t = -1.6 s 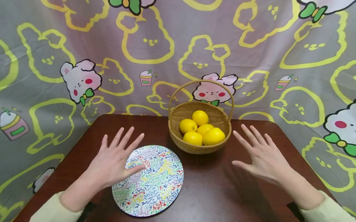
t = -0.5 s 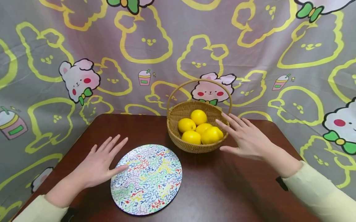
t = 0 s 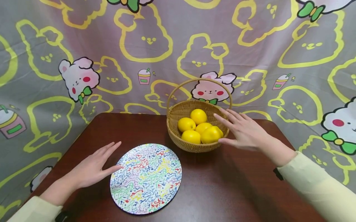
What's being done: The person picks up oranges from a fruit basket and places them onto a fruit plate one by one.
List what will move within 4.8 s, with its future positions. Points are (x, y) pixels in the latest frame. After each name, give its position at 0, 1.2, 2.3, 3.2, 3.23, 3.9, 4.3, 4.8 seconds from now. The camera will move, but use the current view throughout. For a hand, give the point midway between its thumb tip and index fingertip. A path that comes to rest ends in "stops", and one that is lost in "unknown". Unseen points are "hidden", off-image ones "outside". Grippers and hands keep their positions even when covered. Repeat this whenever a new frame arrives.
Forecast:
left hand: (120, 154) (118, 167) (117, 173) stops
right hand: (216, 128) (218, 119) (213, 118) (209, 121) (209, 121) (206, 128) (207, 132) (206, 133)

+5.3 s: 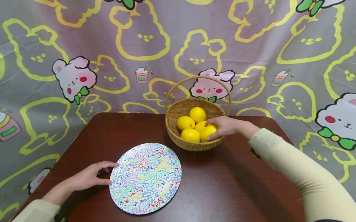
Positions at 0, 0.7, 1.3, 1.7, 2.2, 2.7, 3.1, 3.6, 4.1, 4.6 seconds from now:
yellow oval citrus fruit: (209, 134) (210, 134) (212, 129) (211, 125) (209, 120) (207, 118) (201, 121) (192, 124) (179, 130) (165, 137)
right hand: (206, 132) (206, 133) (207, 127) (206, 122) (205, 117) (203, 116) (196, 119) (189, 121) (175, 128) (161, 135)

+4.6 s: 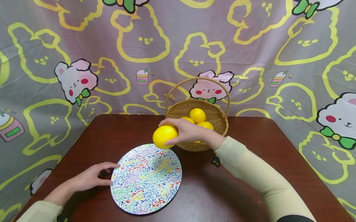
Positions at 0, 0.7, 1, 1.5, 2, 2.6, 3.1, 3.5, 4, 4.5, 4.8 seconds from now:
yellow oval citrus fruit: (166, 137) (148, 146) (142, 149) (139, 153) stops
right hand: (162, 135) (145, 145) (139, 149) (135, 152) (136, 151) (137, 150) (137, 149) (137, 149) (137, 148) (136, 147) (134, 147)

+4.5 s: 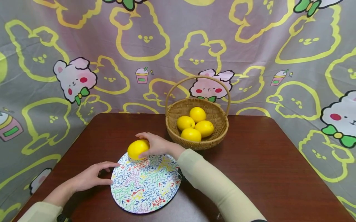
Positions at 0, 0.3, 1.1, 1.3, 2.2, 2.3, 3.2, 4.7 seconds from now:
right hand: (136, 146) (134, 146) (134, 146) (140, 144) (175, 122) (179, 121) (187, 128) (187, 134)

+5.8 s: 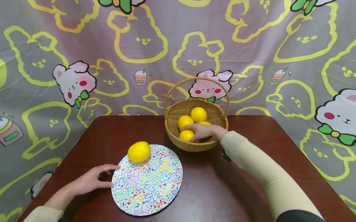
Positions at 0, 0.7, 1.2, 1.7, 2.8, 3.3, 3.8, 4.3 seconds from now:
yellow oval citrus fruit: (189, 136) (189, 133) (188, 131) (188, 129) (189, 123) (189, 123) (186, 125) (179, 128)
right hand: (185, 137) (184, 132) (183, 130) (183, 128) (186, 121) (185, 121) (182, 123) (174, 126)

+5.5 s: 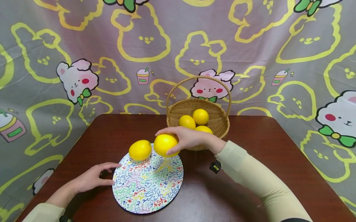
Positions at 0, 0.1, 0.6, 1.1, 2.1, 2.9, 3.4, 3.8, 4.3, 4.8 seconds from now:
yellow oval citrus fruit: (166, 145) (166, 146) (161, 154) (160, 159) (162, 159) (161, 159) (161, 159) (162, 156) stops
right hand: (161, 145) (161, 146) (156, 154) (155, 160) (157, 160) (155, 158) (154, 156) (152, 151) (157, 144) (169, 133)

